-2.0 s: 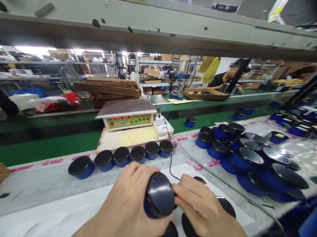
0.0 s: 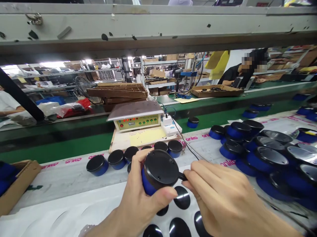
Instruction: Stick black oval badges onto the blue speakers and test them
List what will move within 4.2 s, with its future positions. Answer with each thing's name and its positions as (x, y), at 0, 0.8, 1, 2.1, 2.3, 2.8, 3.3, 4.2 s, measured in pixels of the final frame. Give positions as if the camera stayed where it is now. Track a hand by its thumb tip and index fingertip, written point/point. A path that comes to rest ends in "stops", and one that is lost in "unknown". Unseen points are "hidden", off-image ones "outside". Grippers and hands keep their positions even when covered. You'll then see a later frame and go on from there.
blue speaker with black top: (159, 173) (170, 178) (170, 191) hidden hidden hidden hidden hidden
blue speaker with black top: (193, 122) (193, 122) (193, 122) (161, 155) (155, 158) (159, 164) (176, 170) (180, 159)
black test cable with plug: (182, 176) (185, 178) (189, 191) (192, 138) (181, 157) (181, 162) (193, 167) (246, 166)
left hand: (173, 188)/(155, 151) (177, 191)/(173, 183) (181, 212)/(170, 169) (154, 139)/(173, 145) (149, 143)/(166, 147) (164, 161)/(162, 150) (180, 184)/(186, 179) (184, 169)/(178, 147)
right hand: (194, 178)/(192, 194) (185, 181)/(182, 185) (186, 196)/(189, 206) (179, 149)/(186, 154) (190, 159)/(181, 164) (191, 166)/(178, 167) (191, 169)/(182, 171) (255, 153)/(246, 161)

